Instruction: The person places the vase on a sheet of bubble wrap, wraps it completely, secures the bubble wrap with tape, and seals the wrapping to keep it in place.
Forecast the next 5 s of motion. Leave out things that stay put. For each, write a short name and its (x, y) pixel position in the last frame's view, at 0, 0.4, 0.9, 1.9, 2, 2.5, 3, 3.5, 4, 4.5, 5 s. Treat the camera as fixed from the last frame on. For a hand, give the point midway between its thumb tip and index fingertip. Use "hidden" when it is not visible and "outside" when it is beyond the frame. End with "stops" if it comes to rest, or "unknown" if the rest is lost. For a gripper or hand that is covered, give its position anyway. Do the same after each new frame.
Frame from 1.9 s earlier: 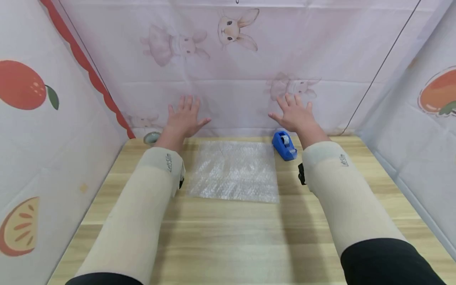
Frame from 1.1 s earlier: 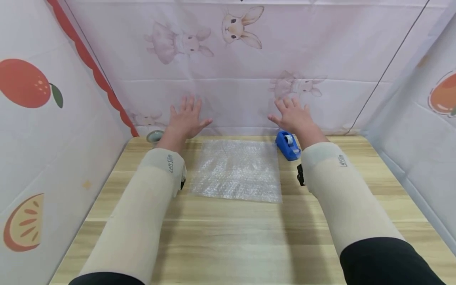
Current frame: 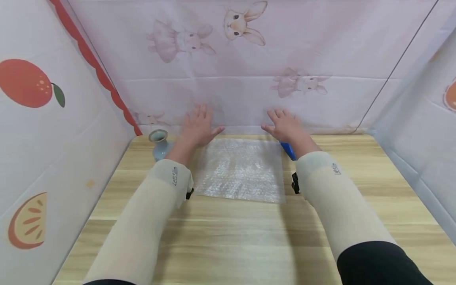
clear bubble wrap sheet: (241, 169) (241, 169) (241, 169) (239, 178) (240, 179) (242, 182) (241, 185) (238, 181) (234, 178) (234, 178) (235, 173)
left hand: (214, 116) (218, 133) (223, 172) (207, 176) (206, 175) (212, 178) (219, 190) (213, 184) (211, 181) (210, 178) (211, 170)

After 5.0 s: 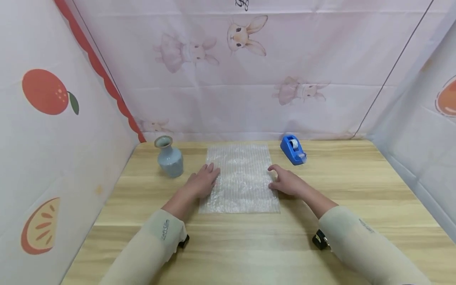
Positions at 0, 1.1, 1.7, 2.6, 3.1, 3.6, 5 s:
light blue ceramic vase: (170, 158) (170, 158) (173, 159) (172, 160) (200, 164) (229, 176) (238, 181)
left hand: (215, 175) (179, 137) (173, 143) (162, 149) (183, 156) (212, 168) (220, 171)
right hand: (266, 179) (265, 179) (265, 178) (265, 179) (266, 177) (257, 171) (252, 175)

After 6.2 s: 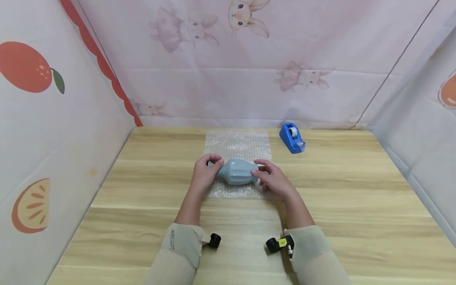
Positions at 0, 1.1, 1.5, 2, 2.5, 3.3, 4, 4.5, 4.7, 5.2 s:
left hand: (219, 160) (240, 169) (242, 171) (242, 177) (242, 173) (239, 169) (239, 168) (237, 169) stops
right hand: (249, 166) (254, 194) (255, 189) (257, 182) (257, 182) (243, 174) (236, 172) (238, 165) stops

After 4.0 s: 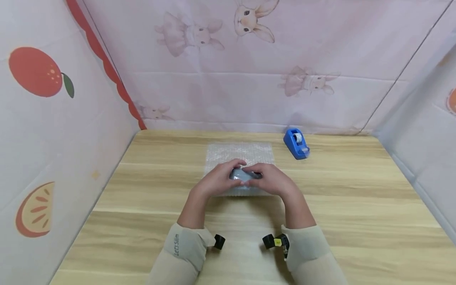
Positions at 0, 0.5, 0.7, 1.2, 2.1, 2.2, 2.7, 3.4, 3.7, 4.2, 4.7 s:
left hand: (243, 173) (241, 174) (240, 173) (238, 172) (239, 175) (239, 174) (240, 176) (241, 174) (241, 168) (240, 165) (241, 158)

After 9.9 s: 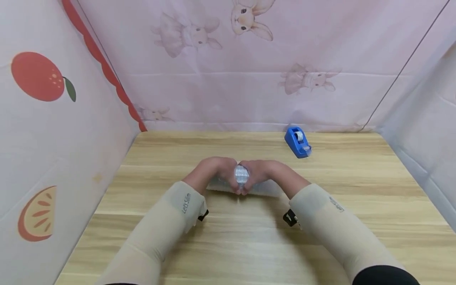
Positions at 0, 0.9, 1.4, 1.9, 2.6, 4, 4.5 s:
left hand: (233, 187) (235, 180) (235, 181) (236, 179) (235, 181) (237, 176) (236, 174)
right hand: (237, 183) (235, 178) (234, 178) (235, 178) (233, 179) (231, 170) (232, 157)

